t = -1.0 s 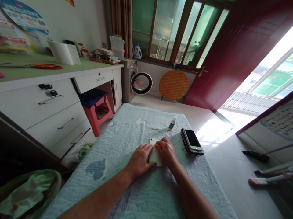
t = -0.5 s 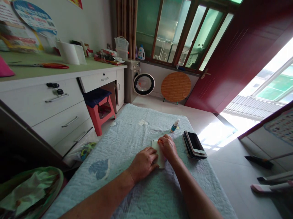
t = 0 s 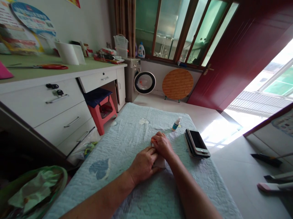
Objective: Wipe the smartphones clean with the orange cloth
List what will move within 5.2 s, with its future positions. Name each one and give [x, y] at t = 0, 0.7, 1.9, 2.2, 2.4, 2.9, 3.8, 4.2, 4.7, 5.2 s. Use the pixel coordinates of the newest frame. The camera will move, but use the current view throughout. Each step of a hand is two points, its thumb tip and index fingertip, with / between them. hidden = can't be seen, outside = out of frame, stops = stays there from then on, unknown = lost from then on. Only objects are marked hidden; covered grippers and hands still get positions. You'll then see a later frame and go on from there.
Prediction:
orange cloth: [153, 141] [163, 140] [162, 140] [163, 140] [159, 140] [155, 140] [163, 140] [163, 140] [164, 143] [165, 151]
right hand: [153, 140]/[152, 142] [164, 138]/[162, 141] [162, 139]/[161, 140] [163, 138]/[161, 140] [159, 138]/[158, 139] [155, 138]/[153, 140] [164, 139]/[163, 140] [165, 139]/[164, 139] [164, 142]/[164, 145] [165, 150]/[165, 154]

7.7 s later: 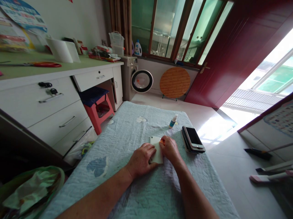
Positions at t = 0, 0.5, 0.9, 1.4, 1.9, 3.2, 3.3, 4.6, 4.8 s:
right hand: [162, 143]/[161, 143] [163, 146]/[161, 147] [163, 143]/[161, 144] [163, 140]/[161, 140] [162, 141]/[161, 141] [163, 149]/[162, 151] [163, 149]/[162, 150] [160, 144]/[159, 145] [160, 142]/[158, 143]

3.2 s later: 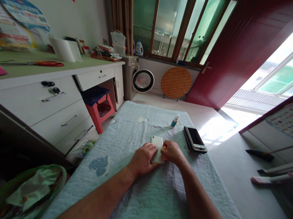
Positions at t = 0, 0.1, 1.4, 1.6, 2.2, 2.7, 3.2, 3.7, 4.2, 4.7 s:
orange cloth: [164, 148] [164, 147] [161, 143] [161, 142] [159, 132] [153, 135] [160, 135] [157, 135] [154, 136] [151, 136]
right hand: [164, 149]/[164, 151] [164, 149]/[164, 150] [162, 144]/[160, 145] [161, 142]/[159, 143] [160, 134]/[157, 135] [153, 134]/[151, 135] [161, 135]/[159, 136] [158, 134]/[156, 135] [155, 136]/[152, 133] [152, 136]/[148, 136]

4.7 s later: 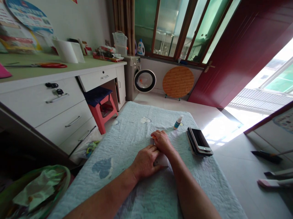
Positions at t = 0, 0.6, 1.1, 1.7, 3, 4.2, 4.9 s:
left hand: [167, 168]/[164, 155] [165, 168]/[164, 156] [165, 168]/[163, 156] [166, 169]/[162, 157] [167, 168]/[162, 158] [166, 169]/[159, 162] [166, 168]/[160, 161]

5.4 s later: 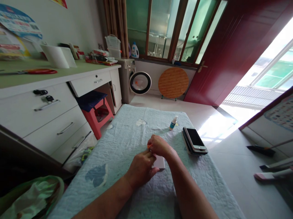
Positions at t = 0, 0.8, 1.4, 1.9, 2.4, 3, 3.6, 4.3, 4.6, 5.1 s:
orange cloth: [150, 147] [151, 145] [159, 154] [168, 164] [164, 163] [162, 163] [163, 152] [163, 160] [160, 150] [160, 150]
white smartphone: [157, 157] [158, 156] [159, 152] [160, 153] [158, 151] [158, 151] [158, 151] stops
left hand: [158, 169]/[156, 163] [157, 165]/[154, 151] [153, 167]/[157, 144] [154, 165]/[159, 156] [152, 162]/[158, 154] [153, 159]/[158, 155] [160, 169]/[158, 153] [151, 163]/[155, 153] [157, 165]/[155, 154] [156, 163]/[154, 162]
right hand: [150, 147]/[148, 148] [150, 147]/[149, 149] [150, 165]/[147, 166] [168, 165]/[165, 167] [165, 165]/[163, 165] [162, 163]/[161, 165] [164, 152]/[163, 152] [161, 163]/[159, 161] [159, 151]/[158, 151] [159, 151]/[156, 153]

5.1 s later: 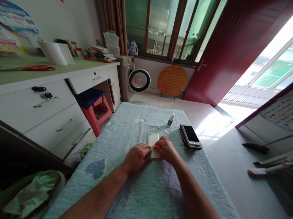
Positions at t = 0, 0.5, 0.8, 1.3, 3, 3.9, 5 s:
orange cloth: [157, 146] [158, 148] [155, 159] [156, 159] [151, 141] [165, 140] [174, 145]
left hand: [153, 158]/[151, 157] [150, 156]/[152, 156] [150, 156]/[153, 155] [149, 156]/[153, 155] [149, 155]/[150, 156] [150, 156]/[151, 156] [149, 152]/[150, 147]
right hand: [156, 147]/[153, 148] [158, 150]/[156, 150] [155, 161]/[153, 160] [157, 159]/[156, 159] [151, 141]/[148, 143] [165, 138]/[163, 137] [161, 148]/[158, 147]

